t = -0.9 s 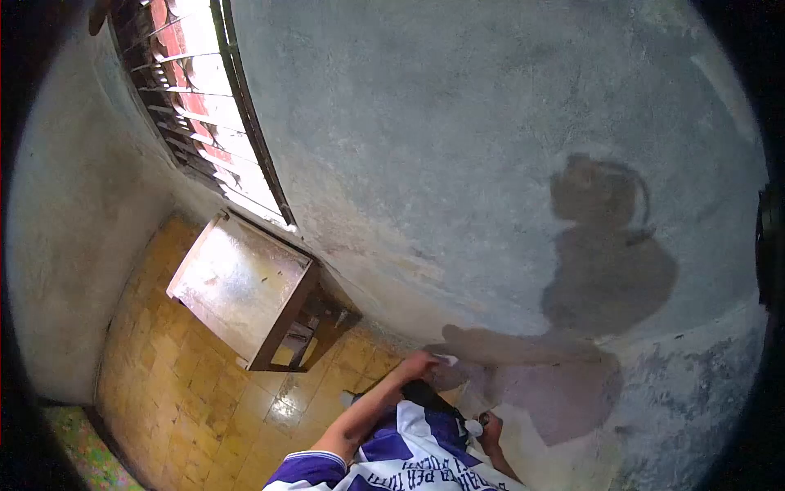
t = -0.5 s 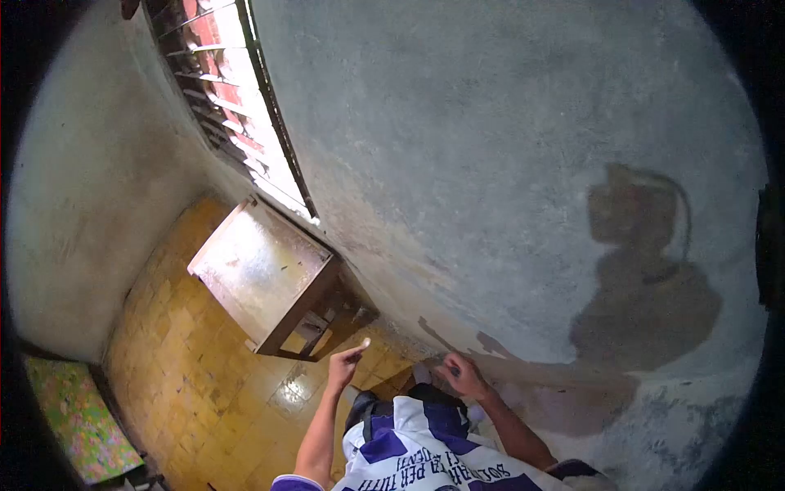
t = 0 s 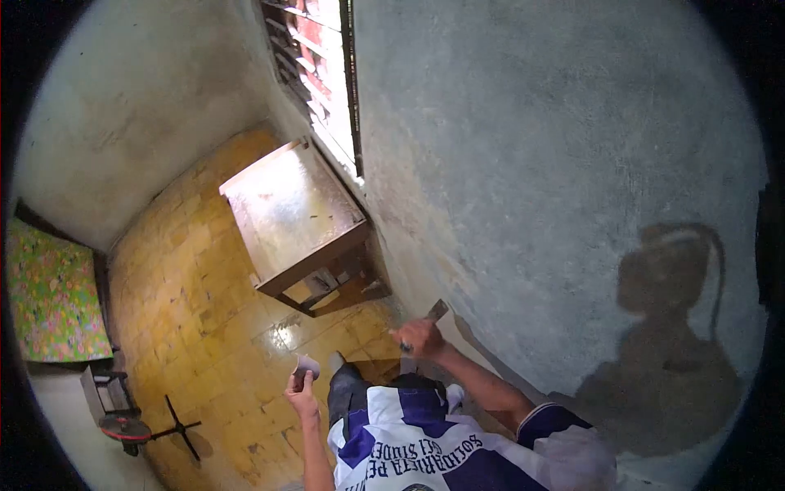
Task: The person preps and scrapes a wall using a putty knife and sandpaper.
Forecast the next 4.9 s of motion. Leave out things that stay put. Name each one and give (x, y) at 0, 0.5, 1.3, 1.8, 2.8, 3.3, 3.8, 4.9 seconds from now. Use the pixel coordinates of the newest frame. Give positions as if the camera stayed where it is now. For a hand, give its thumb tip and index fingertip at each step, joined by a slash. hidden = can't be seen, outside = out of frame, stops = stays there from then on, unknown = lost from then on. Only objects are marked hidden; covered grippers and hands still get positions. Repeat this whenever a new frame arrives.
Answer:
sandpaper sheet: (307, 368) (317, 379) (306, 366) (296, 364) (289, 394) (254, 363) (272, 307) (231, 374)
putty knife: (428, 322) (425, 309) (442, 323) (430, 306) (399, 277) (401, 328) (397, 383) (281, 437)
left hand: (309, 374)/(304, 367) (318, 383)/(311, 377) (308, 370)/(301, 362) (297, 368)/(290, 362) (288, 399)/(276, 392) (251, 365)/(247, 355) (268, 308)/(271, 299) (225, 374)/(231, 365)
right hand: (395, 335)/(405, 334) (390, 324)/(391, 324) (403, 345)/(403, 335) (390, 326)/(384, 317) (362, 288)/(364, 286) (369, 323)/(378, 315) (399, 393)/(414, 401) (282, 447)/(285, 445)

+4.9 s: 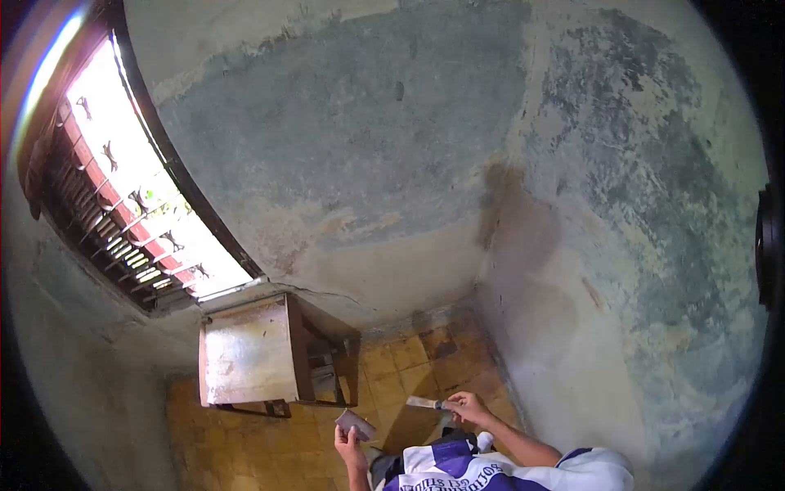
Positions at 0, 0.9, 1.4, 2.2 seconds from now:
sandpaper sheet: (356, 425) (277, 431) (277, 375) (280, 361)
putty knife: (435, 404) (366, 402) (332, 296) (311, 267)
left hand: (354, 429)/(348, 422) (276, 434)/(273, 427) (273, 376)/(270, 373) (278, 362)/(273, 362)
right hand: (445, 403)/(447, 405) (362, 408)/(369, 399) (317, 317)/(334, 309) (307, 293)/(312, 288)

